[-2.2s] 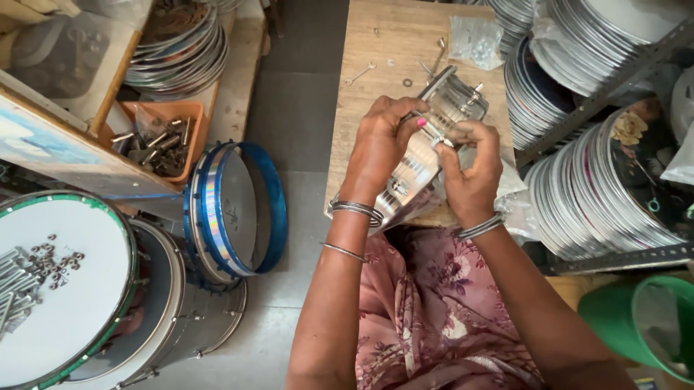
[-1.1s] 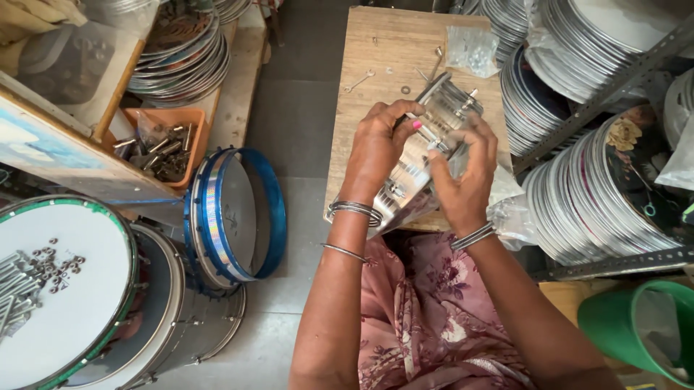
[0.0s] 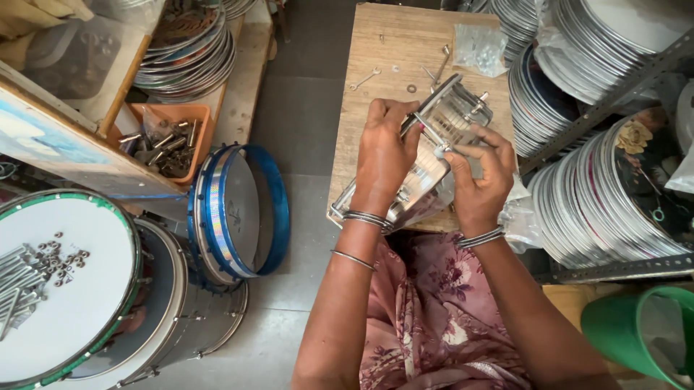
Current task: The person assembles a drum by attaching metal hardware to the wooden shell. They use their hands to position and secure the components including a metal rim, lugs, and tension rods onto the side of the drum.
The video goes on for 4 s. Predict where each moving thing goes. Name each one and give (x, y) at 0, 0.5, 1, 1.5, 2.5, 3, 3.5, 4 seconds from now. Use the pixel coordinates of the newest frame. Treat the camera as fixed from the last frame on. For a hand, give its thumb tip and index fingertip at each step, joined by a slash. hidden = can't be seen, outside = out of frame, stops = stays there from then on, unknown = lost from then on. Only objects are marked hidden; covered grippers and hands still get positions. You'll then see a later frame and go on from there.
chrome drum with colourful printed head: (418, 157) (417, 161) (420, 161) (417, 158) (420, 152) (436, 149) (439, 146) (437, 144)
hooked metal tension rod: (430, 130) (433, 135) (434, 132) (436, 120) (463, 110) (470, 108) (466, 103) (466, 104)
left hand: (419, 125)/(415, 103) (423, 130)/(416, 110) (426, 129)/(409, 121) (428, 123)/(408, 102) (440, 107)/(446, 83) (448, 103)/(450, 86) (446, 102)/(444, 93) (441, 100)/(446, 77)
right hand: (445, 154)/(457, 151) (449, 158)/(461, 155) (449, 155)/(458, 139) (442, 124)/(434, 108) (475, 111)/(467, 90) (482, 128)/(494, 121) (486, 121)/(492, 119) (479, 120)/(489, 116)

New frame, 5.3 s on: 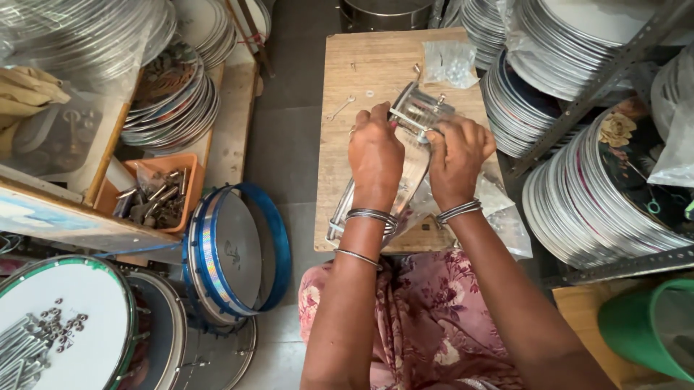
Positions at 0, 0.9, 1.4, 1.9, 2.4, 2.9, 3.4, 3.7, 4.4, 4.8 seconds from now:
chrome drum with colourful printed head: (397, 167) (385, 178) (376, 184) (375, 187) (375, 171) (396, 171) (383, 172) (386, 172) (396, 169) (397, 168)
hooked metal tension rod: (411, 121) (410, 145) (411, 159) (414, 151) (406, 136) (427, 116) (398, 118) (399, 120) (393, 112) (393, 109)
left hand: (389, 124)/(387, 104) (392, 146)/(376, 149) (398, 152)/(378, 161) (394, 144)/(376, 151) (393, 144)/(379, 145) (428, 153)/(392, 127) (388, 129)/(365, 109) (383, 130)/(364, 110) (384, 119)/(367, 103) (381, 117)/(367, 100)
right hand: (429, 132)/(435, 128) (388, 13)/(389, 9) (348, 118)/(347, 80) (348, 104)/(344, 60) (420, 100)/(415, 90) (437, 116)/(429, 107) (423, 127)/(409, 102) (425, 130)/(426, 119) (419, 112)/(419, 107) (419, 177)/(420, 164)

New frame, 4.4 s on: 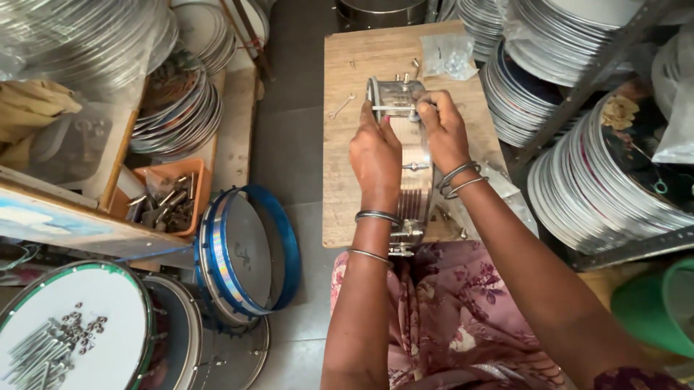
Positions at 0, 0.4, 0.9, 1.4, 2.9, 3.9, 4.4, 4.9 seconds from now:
chrome drum with colourful printed head: (399, 165) (400, 163) (400, 163) (400, 170) (411, 173) (400, 203) (394, 197) (386, 169)
hooked metal tension rod: (394, 108) (394, 105) (395, 106) (395, 113) (417, 141) (414, 217) (402, 227) (371, 214)
left hand: (385, 116)/(368, 100) (382, 113)/(369, 98) (382, 116)/(366, 100) (385, 123)/(370, 105) (404, 153)/(383, 126) (387, 152)/(368, 154) (384, 142)/(367, 145) (358, 128)/(351, 125)
right hand: (420, 108)/(420, 103) (422, 171)/(422, 158) (418, 165)/(419, 156) (419, 169)/(421, 167) (449, 131)/(456, 110) (416, 155)/(418, 145) (417, 168)/(420, 158) (395, 162)/(396, 153)

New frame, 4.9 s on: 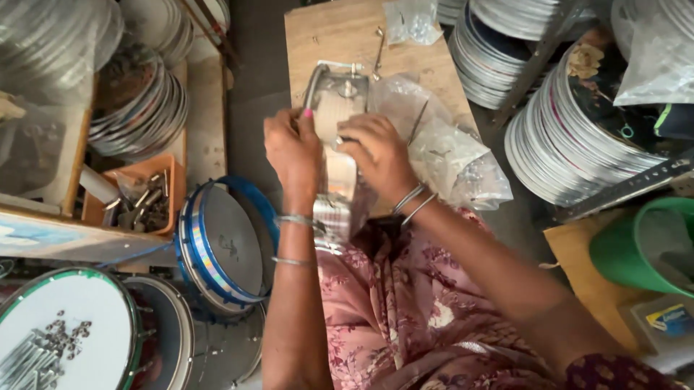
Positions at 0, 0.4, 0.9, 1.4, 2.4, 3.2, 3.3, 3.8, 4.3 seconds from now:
chrome drum with colourful printed head: (339, 154) (324, 146) (323, 141) (326, 142) (329, 147) (324, 150) (322, 151) (328, 156) (329, 159)
hooked metal tension rod: hidden hidden hidden hidden (442, 179) (452, 152) (459, 140) (418, 111) (318, 109)
clear plastic bag of tension rods: (458, 165) (447, 156) (442, 158) (447, 157) (441, 157) (408, 160) (427, 170) stops
left hand: (306, 116)/(299, 113) (279, 105)/(277, 113) (279, 100)/(278, 115) (280, 98)/(279, 114) (283, 103)/(282, 117) (283, 104)/(281, 114) (284, 106)/(281, 117) (292, 115)/(300, 105) (302, 108)/(299, 115)
right hand: (345, 146)/(346, 136) (468, 132)/(464, 130) (465, 161)/(461, 158) (439, 167)/(436, 159) (447, 185)/(446, 182) (450, 156)/(446, 151) (452, 148)/(452, 142) (428, 107)/(426, 99) (330, 120)/(332, 109)

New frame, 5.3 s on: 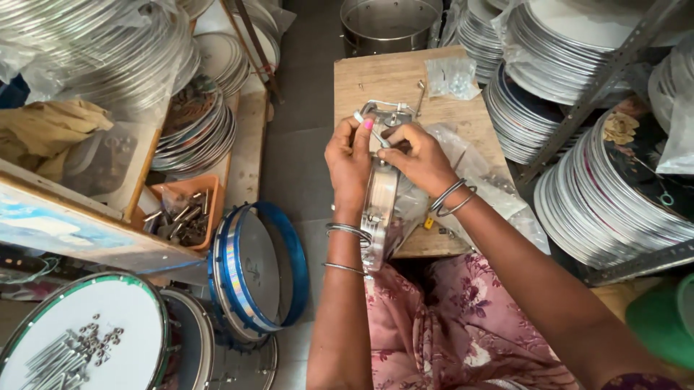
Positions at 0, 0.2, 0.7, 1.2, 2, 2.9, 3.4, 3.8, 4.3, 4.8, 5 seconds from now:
hooked metal tension rod: (373, 131) (371, 130) (369, 129) (368, 128) (366, 124) (364, 127) stops
left hand: (369, 122)/(371, 124) (368, 120)/(369, 125) (364, 117)/(365, 129) (364, 118)/(365, 129) (362, 115)/(365, 126) (356, 115)/(358, 127) stops
right hand: (380, 153)/(386, 143) (390, 158)/(383, 138) (397, 146)/(391, 143) (388, 142)/(383, 135) (389, 146)/(388, 129) (390, 151)/(395, 139) (390, 143)/(381, 135) (385, 147)/(381, 143) (389, 155)/(384, 133) (396, 155)/(383, 139) (380, 154)/(378, 132)

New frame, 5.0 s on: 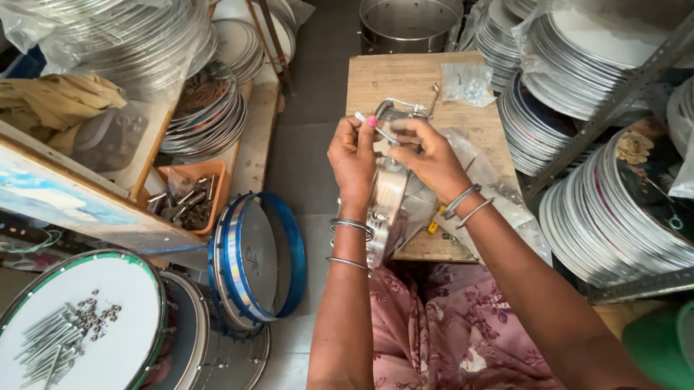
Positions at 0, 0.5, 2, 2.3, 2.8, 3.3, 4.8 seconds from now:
chrome drum with colourful printed head: (390, 182) (390, 179) (376, 180) (378, 179) (378, 179) (382, 178) (385, 180)
hooked metal tension rod: (375, 128) (378, 120) (391, 135) (408, 147) (396, 160) (377, 150) (382, 155)
left hand: (372, 118)/(372, 127) (372, 147)/(361, 136) (362, 145)/(355, 138) (362, 145)/(355, 138) (364, 149)/(357, 130) (365, 150)/(351, 132) (364, 141)/(361, 138)
right hand: (394, 156)/(393, 134) (393, 139)/(392, 129) (404, 129)/(385, 123) (425, 144)/(422, 132) (405, 165)/(412, 160) (392, 161)/(401, 160) (403, 171)/(407, 161)

